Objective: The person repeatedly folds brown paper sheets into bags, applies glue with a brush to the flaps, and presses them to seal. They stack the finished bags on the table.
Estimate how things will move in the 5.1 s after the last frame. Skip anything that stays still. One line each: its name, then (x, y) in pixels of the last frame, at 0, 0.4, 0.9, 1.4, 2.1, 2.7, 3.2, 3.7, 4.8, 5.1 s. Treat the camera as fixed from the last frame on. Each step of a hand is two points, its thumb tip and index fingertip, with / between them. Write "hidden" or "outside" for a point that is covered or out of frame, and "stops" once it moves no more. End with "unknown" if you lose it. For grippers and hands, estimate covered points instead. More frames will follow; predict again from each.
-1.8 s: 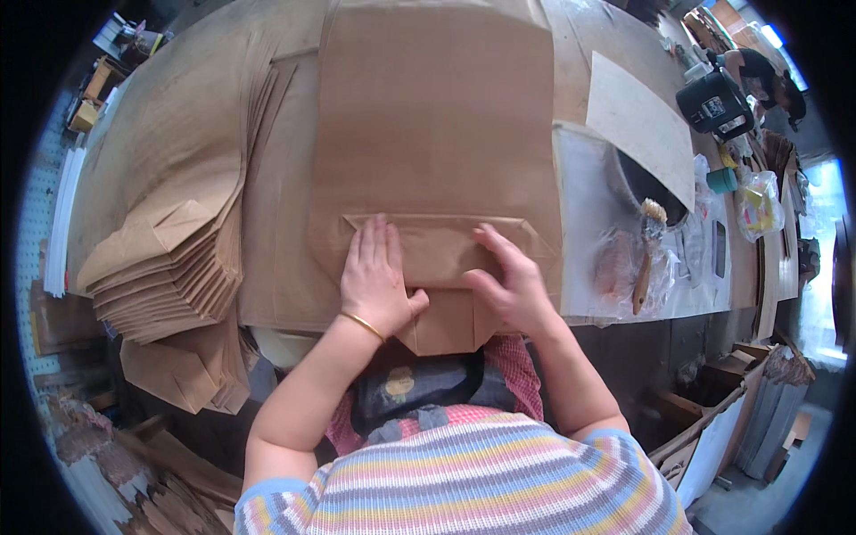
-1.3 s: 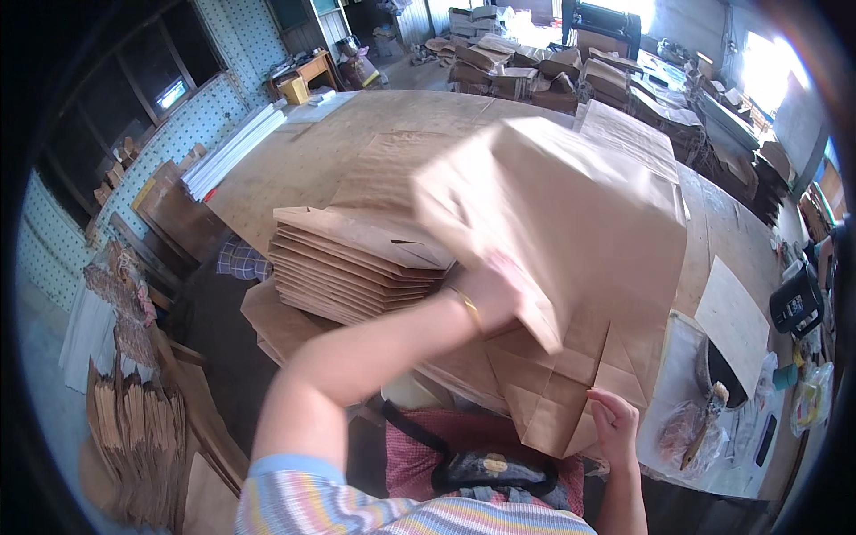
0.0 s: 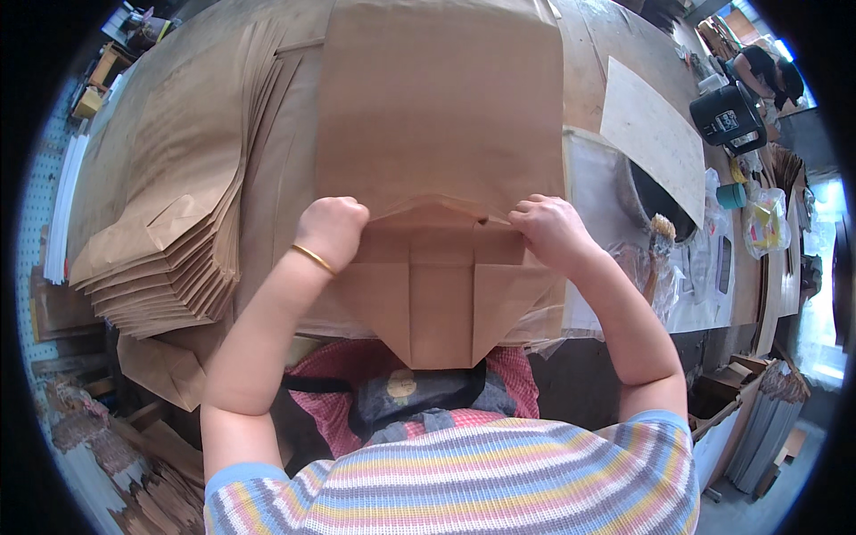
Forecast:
left hand: (351, 229)/(351, 224) (419, 296)/(402, 224) (396, 218)/(387, 182) (408, 211)/(394, 188) (389, 213)/(394, 201) (427, 194)/(423, 184) (426, 179)/(418, 172) (387, 284)/(388, 263) (373, 303)/(395, 261) (398, 251)/(386, 247)
right hand: (530, 234)/(526, 229) (446, 295)/(458, 227) (515, 219)/(510, 207) (459, 250)/(451, 232) (417, 224)/(414, 208) (460, 209)/(462, 204) (475, 308)/(477, 266) (501, 279)/(485, 242) (503, 282)/(508, 274) (515, 266)/(525, 255)

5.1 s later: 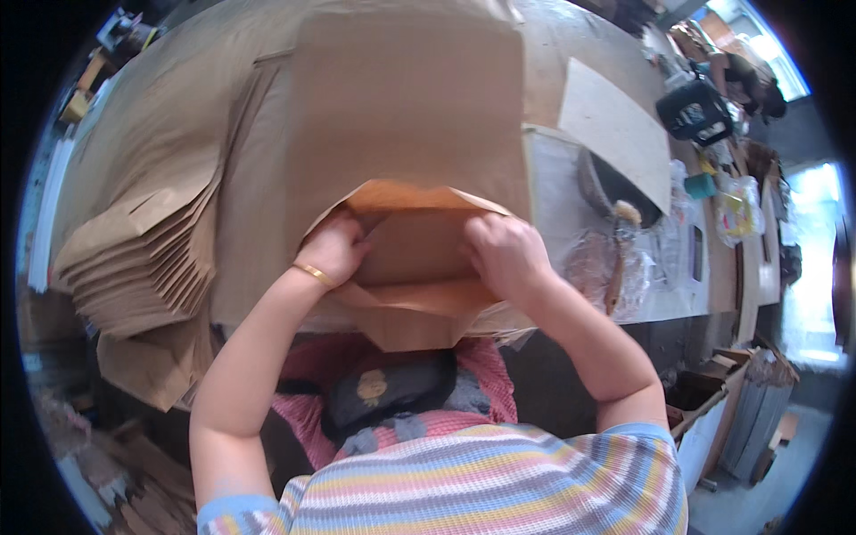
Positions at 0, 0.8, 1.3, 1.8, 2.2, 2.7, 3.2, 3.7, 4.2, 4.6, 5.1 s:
wooden-handled glue brush: (622, 247) (656, 207) (651, 212) (408, 263) (499, 267) (432, 254) (445, 251) (510, 256) (463, 173) (451, 172) (459, 328)
left hand: (365, 248)/(353, 245) (340, 302)/(346, 254) (367, 303)/(352, 208) (380, 306)/(373, 205) (372, 302)/(368, 237) (353, 300)/(347, 277) (363, 244)/(353, 238) (371, 231)/(365, 232) (396, 244)/(390, 220) (373, 240)/(351, 197) (374, 259)/(369, 211)
right hand: (479, 258)/(488, 247) (655, 202)/(652, 201) (670, 205)/(659, 202) (399, 250)/(401, 258) (492, 255)/(494, 262) (435, 257)/(422, 241) (427, 242)/(428, 247) (514, 239)/(509, 236) (496, 181)/(469, 166) (491, 179)/(460, 169) (467, 317)/(457, 307)

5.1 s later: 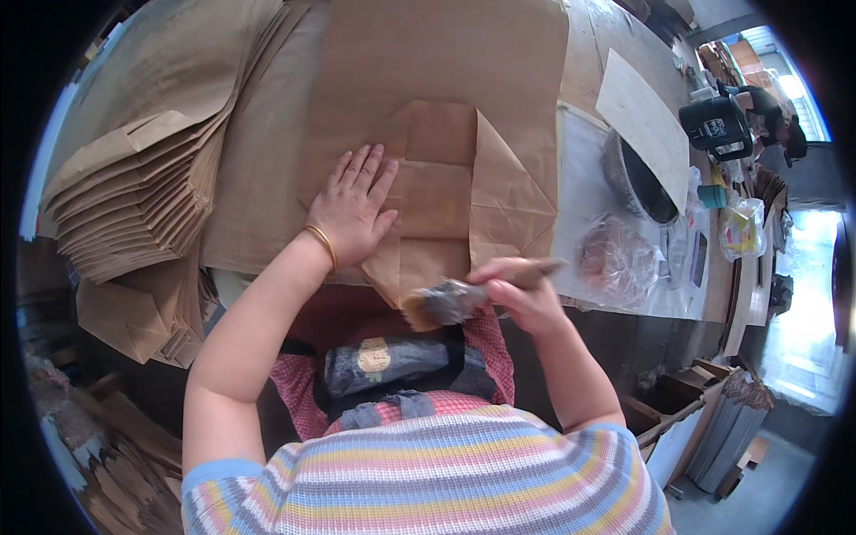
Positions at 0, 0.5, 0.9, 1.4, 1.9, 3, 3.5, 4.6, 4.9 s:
brown paper bag: (435, 114) (432, 125) (432, 121) (430, 136) (440, 115) (456, 106) (439, 109) (442, 117) (440, 110)
wooden-handled glue brush: (475, 293) (467, 341) (419, 304) (491, 320) (518, 151) (638, 227) (633, 237) stops
left hand: (387, 211)/(389, 159) (388, 203)/(390, 157) (388, 184)/(393, 157) (381, 181)/(387, 156) (380, 190)/(388, 164) (367, 194)/(365, 176) (349, 170)/(354, 157) (351, 267)/(360, 255) (375, 203)/(361, 203)
right hand: (486, 282)/(475, 271) (467, 352)/(460, 336) (423, 323)/(407, 302) (485, 341)/(484, 321) (515, 147)/(514, 145) (630, 250)/(637, 222) (510, 183)/(505, 175) (496, 274)/(496, 258) (480, 217)/(494, 218)

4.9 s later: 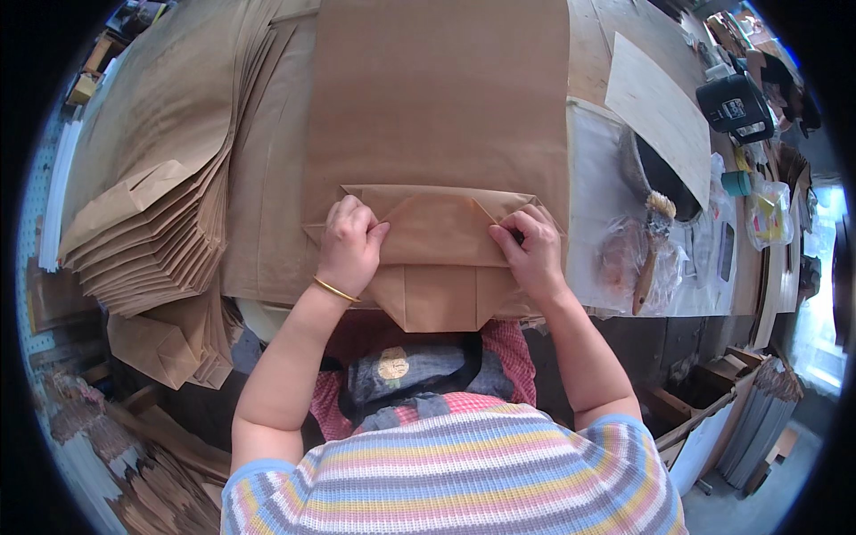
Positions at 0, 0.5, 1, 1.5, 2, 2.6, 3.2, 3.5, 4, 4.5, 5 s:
brown paper bag: (436, 127) (437, 122) (429, 114) (195, 50) (158, 132) (167, 104) stops
brown paper bag: (441, 297) (441, 297) (441, 297) (441, 297) (441, 297) (438, 125) (438, 124) (439, 132) (453, 119) (439, 63) (439, 74)
left hand: (385, 225)/(370, 226) (409, 233)/(395, 205) (440, 253)/(438, 201) (142, 154)/(146, 133) (138, 201)/(146, 177) (342, 194)/(339, 185) (389, 263)/(356, 190) (370, 203)/(357, 152) (376, 189)/(376, 170) (395, 160)/(398, 144) (424, 223)/(421, 221)
right hand: (492, 230)/(507, 229) (469, 229)/(485, 202) (506, 236)/(521, 188) (474, 257)/(467, 234) (512, 253)/(511, 227) (530, 199)/(522, 187) (470, 259)/(501, 188) (500, 191)/(498, 172) (451, 211)/(451, 192) (399, 206)/(409, 206) (470, 268)/(466, 250)

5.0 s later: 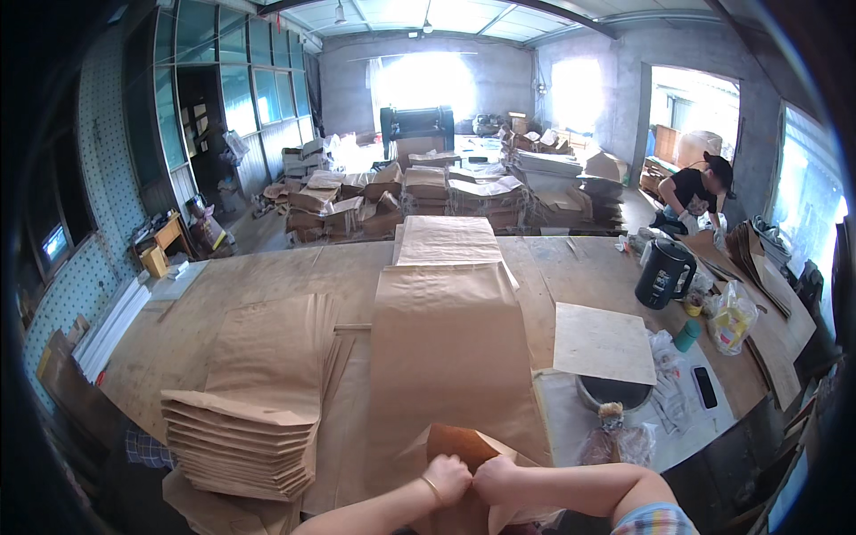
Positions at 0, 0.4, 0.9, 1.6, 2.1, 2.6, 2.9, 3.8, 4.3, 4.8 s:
brown paper bag: (452, 381) (457, 372) (448, 370) (458, 398) (453, 393) (456, 407) (450, 415) (453, 413) stops
wooden-handled glue brush: (611, 433) (611, 433) (611, 433) (620, 441) (640, 385) (626, 391) (456, 456) (476, 469) (499, 466) (520, 468)
left hand: (455, 475)/(452, 474) (410, 484)/(411, 470) (419, 488)/(423, 467) (416, 506)/(421, 473) (411, 514)/(409, 475) (430, 506)/(425, 436) (434, 507)/(428, 438) (417, 500)/(408, 484) (418, 472)/(416, 469) (425, 464)/(415, 459)
right hand: (491, 499)/(487, 489) (511, 480)/(497, 461) (500, 496)/(497, 491) (625, 457)/(618, 444) (634, 385)/(633, 383) (641, 378)/(630, 382) (447, 451)/(446, 455) (479, 478)/(469, 467) (492, 459)/(491, 460) (507, 465)/(511, 466)

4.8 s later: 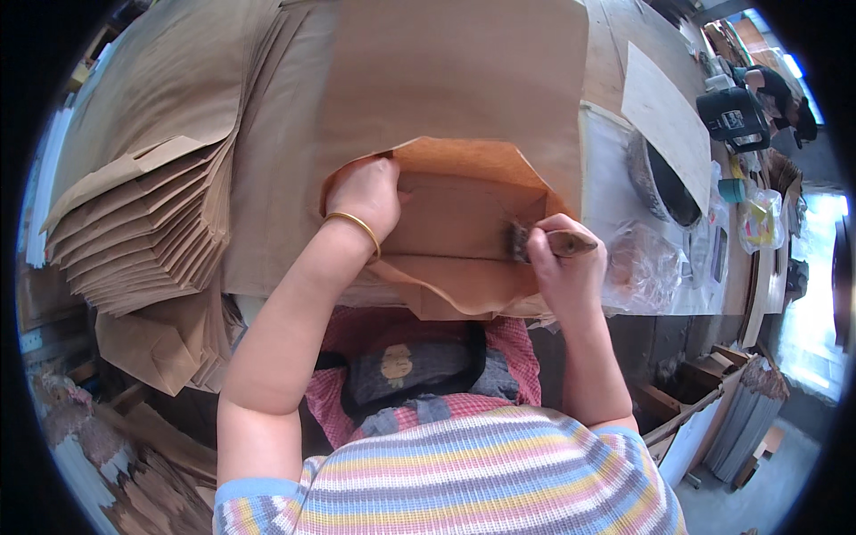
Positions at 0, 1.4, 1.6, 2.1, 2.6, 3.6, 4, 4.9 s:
brown paper bag: (455, 131) (461, 124) (463, 119) (463, 120) (454, 119) (463, 125) stops
wooden-handled glue brush: (548, 242) (491, 139) (491, 261) (497, 329) (446, 307) (549, 145) (445, 141) (667, 251)
left hand: (399, 196)/(384, 188) (408, 214)/(409, 159) (410, 205)/(415, 151) (409, 197)/(415, 149) (411, 176)/(419, 152) (397, 196)/(410, 169) (399, 198)/(392, 174) (379, 157)/(379, 128)
right hand: (531, 231)/(535, 233) (524, 144)/(498, 132) (517, 248)/(500, 235) (498, 347)/(491, 328) (454, 329)/(439, 311) (540, 140)/(539, 143) (445, 129)/(447, 131) (560, 217)/(566, 186)

